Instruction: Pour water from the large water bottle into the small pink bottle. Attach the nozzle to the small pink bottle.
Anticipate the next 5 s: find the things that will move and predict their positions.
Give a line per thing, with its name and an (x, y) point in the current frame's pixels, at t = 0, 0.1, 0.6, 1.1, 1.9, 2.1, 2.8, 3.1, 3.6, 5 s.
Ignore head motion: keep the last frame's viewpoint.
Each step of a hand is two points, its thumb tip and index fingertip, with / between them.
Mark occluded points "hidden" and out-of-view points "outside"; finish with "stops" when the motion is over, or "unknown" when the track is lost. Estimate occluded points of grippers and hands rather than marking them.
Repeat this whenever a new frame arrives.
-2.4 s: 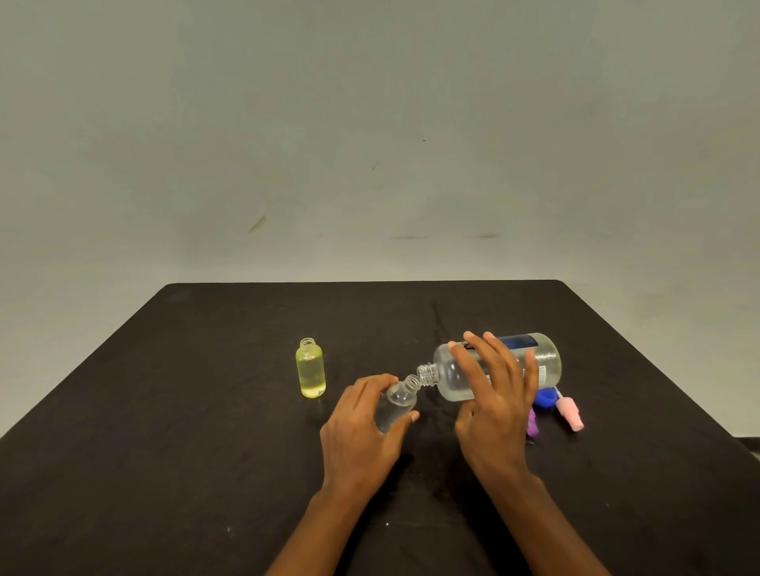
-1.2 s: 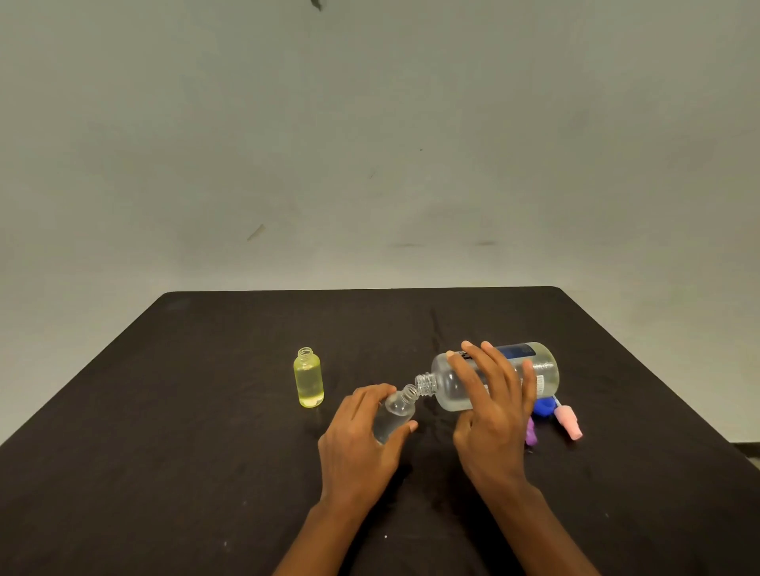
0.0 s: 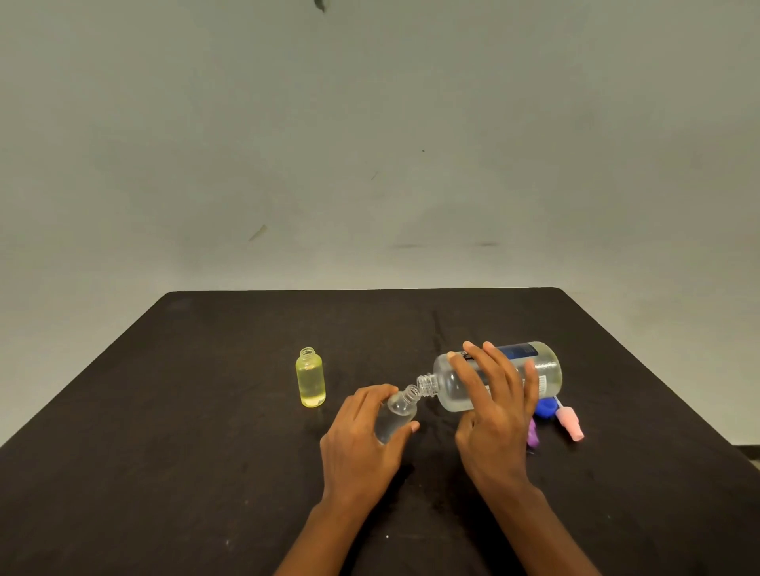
large clear water bottle: (495, 376) (495, 377) (495, 377) (495, 376) (493, 377) (491, 377) (451, 380) (450, 386) (445, 375) (443, 368)
small clear bottle: (395, 416) (395, 416) (396, 415) (395, 415) (395, 414) (393, 412) (379, 400) (359, 392) (348, 388) (355, 394)
left hand: (418, 429)/(399, 391) (418, 430)/(399, 391) (417, 430)/(398, 392) (418, 428)/(399, 391) (417, 428)/(397, 391) (417, 426)/(395, 389) (404, 405)/(376, 376) (382, 395)/(352, 368) (364, 393)/(345, 365) (372, 398)/(354, 370)
right hand: (478, 415)/(457, 357) (478, 414)/(457, 356) (476, 413)/(457, 356) (476, 413)/(457, 356) (475, 411)/(458, 355) (475, 410)/(458, 354) (421, 395)/(474, 345) (424, 390)/(477, 342) (427, 387)/(472, 343) (560, 419)/(584, 401)

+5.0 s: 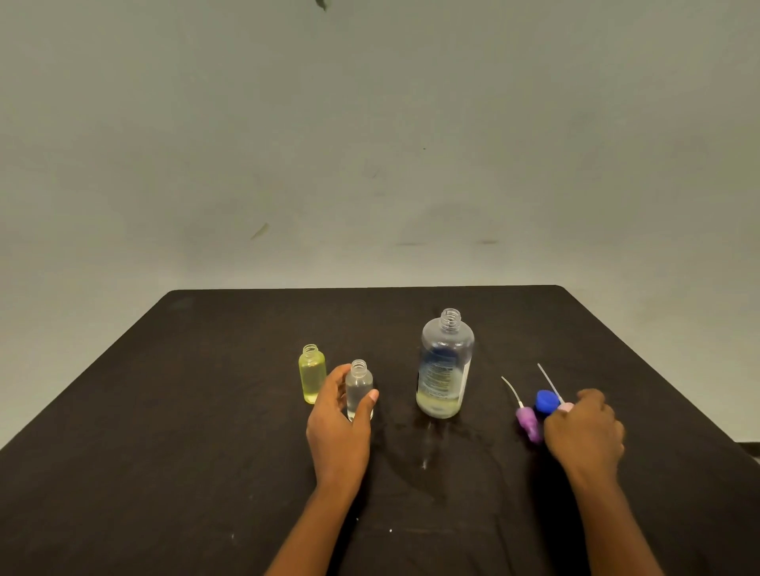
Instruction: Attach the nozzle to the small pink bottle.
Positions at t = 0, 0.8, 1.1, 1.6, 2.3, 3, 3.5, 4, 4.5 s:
small clear bottle: (359, 391) (368, 394) (373, 395) (376, 397) (385, 402) (409, 418) stops
pink spray nozzle: (566, 407) (489, 372) (469, 384) (457, 397) (468, 379) (432, 391) (437, 396) (433, 392) (429, 392)
left hand: (375, 395)/(357, 367) (383, 399)/(363, 369) (389, 401)/(369, 369) (390, 402)/(374, 370) (400, 409)/(386, 372) (430, 423)/(419, 383) (429, 428)/(427, 390) stops
right hand: (562, 416)/(586, 398) (481, 379)/(497, 351) (462, 391)/(466, 363) (449, 398)/(448, 377) (458, 391)/(479, 357) (436, 400)/(432, 362) (423, 407)/(440, 369) (427, 402)/(444, 359) (426, 401)/(443, 361)

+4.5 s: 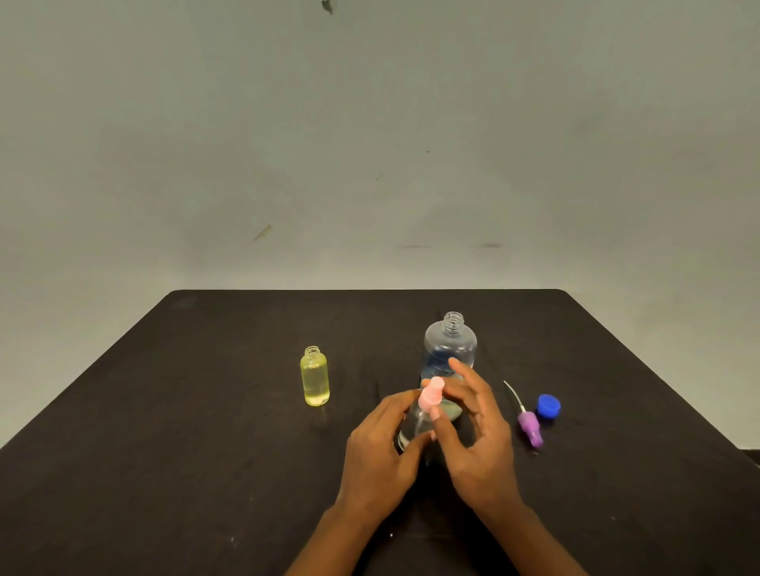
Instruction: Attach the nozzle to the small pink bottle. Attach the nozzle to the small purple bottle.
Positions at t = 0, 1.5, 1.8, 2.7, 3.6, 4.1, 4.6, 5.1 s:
small clear bottle: (414, 425) (411, 425) (409, 426) (267, 383) (241, 394) stops
pink spray nozzle: (431, 394) (430, 394) (430, 399) (266, 352) (231, 359) stops
purple spray nozzle: (530, 428) (530, 428) (530, 428) (530, 428) (518, 416) (514, 411) (503, 373) (451, 395)
left hand: (432, 430)/(426, 389) (431, 429)/(426, 388) (424, 430)/(424, 390) (285, 377)/(252, 358) (258, 372)/(189, 364) (346, 382)/(303, 337) (333, 386)/(296, 353) (334, 387)/(309, 371)
right hand: (428, 403)/(445, 364) (428, 406)/(433, 369) (424, 406)/(422, 384) (473, 394)/(492, 359) (508, 413)/(518, 388) (517, 413)/(512, 390) (491, 378)/(516, 355) (439, 405)/(462, 368)

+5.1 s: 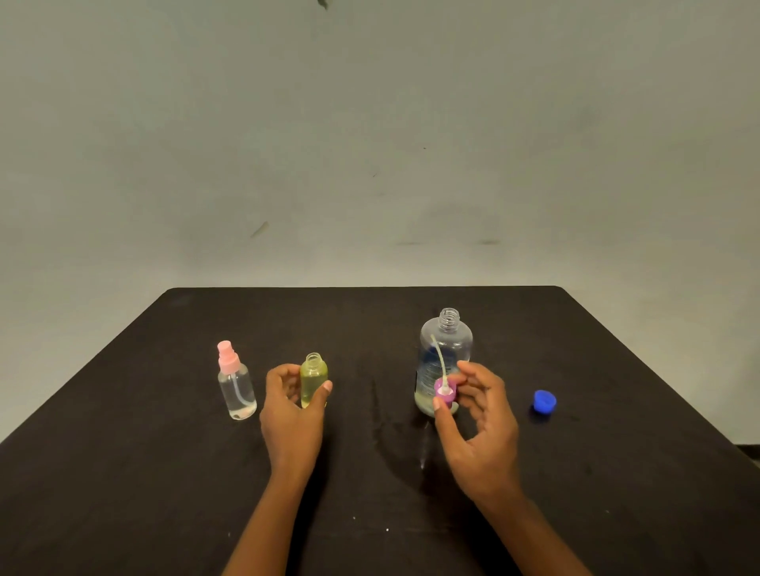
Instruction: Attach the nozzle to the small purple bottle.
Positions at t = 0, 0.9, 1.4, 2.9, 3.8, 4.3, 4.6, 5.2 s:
small bottle of yellow liquid: (313, 380) (366, 400) (393, 416) (405, 426) (405, 423) (404, 425) (408, 425) (410, 428)
purple spray nozzle: (445, 391) (463, 395) (430, 401) (428, 396) (428, 393) (432, 396) (431, 396) (442, 396)
left hand: (331, 384)/(305, 369) (380, 416)/(369, 385) (412, 431)/(402, 397) (426, 440)/(413, 402) (421, 433)/(416, 392) (422, 435)/(421, 394) (423, 434)/(422, 396) (427, 440)/(423, 401)
right hand: (435, 402)/(457, 365) (453, 400)/(452, 376) (422, 413)/(424, 383) (413, 411)/(423, 390) (425, 401)/(416, 377) (423, 402)/(419, 381) (429, 401)/(424, 383) (428, 399)/(438, 395)

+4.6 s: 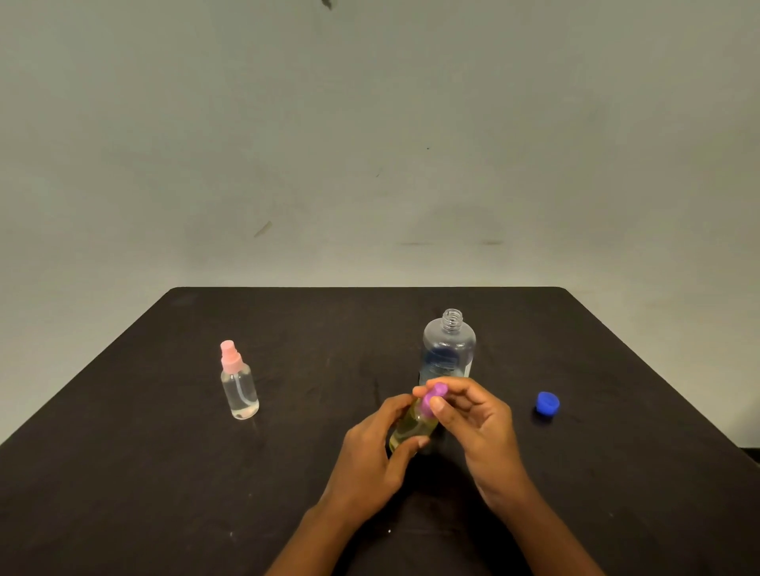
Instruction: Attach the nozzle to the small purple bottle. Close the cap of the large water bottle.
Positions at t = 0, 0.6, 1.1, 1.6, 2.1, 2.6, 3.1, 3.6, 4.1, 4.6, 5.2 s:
large clear water bottle: (446, 363) (446, 363) (446, 363) (446, 363) (446, 363) (446, 363) (446, 363) (446, 363) (446, 363) (422, 399) (409, 399)
small bottle of yellow liquid: (411, 426) (413, 429) (412, 427) (412, 428) (406, 424) (294, 384) (275, 391) (278, 397) stops
purple spray nozzle: (435, 397) (445, 398) (444, 398) (441, 398) (436, 396) (296, 349) (272, 362) stops
blue bottle cap: (547, 404) (547, 404) (547, 404) (547, 404) (547, 404) (547, 404) (547, 404) (547, 404) (528, 406) (507, 363) (417, 348)
left hand: (426, 435)/(425, 397) (430, 442)/(426, 402) (429, 441)/(423, 401) (428, 438)/(426, 399) (421, 434)/(420, 395) (312, 379)/(286, 368) (293, 387)/(256, 384) (393, 388)/(335, 356) (488, 368)/(435, 315) (459, 410)/(412, 353) (447, 412)/(398, 354)
right hand: (432, 402)/(427, 384) (431, 401)/(441, 396) (429, 400)/(436, 390) (429, 401)/(430, 384) (427, 403)/(427, 390) (456, 385)/(455, 366) (514, 387)/(516, 366) (514, 415)/(540, 383) (518, 406)/(518, 382) (483, 359)/(496, 338) (415, 353)/(405, 316)

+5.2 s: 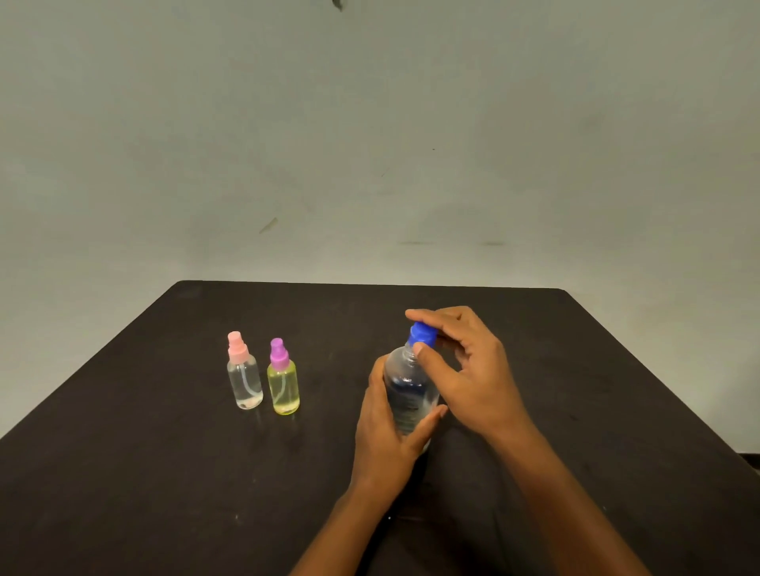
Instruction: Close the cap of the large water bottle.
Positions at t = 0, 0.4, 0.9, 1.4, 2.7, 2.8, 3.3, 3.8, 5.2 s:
blue bottle cap: (423, 335) (411, 343) stops
right hand: (417, 347)/(409, 311) (410, 353)/(400, 316) (398, 358)/(413, 331) (418, 351)/(409, 316) (390, 357)/(413, 330) (397, 355)/(419, 319) (402, 354)/(414, 331) (418, 348)/(407, 328) (413, 349)/(409, 327)

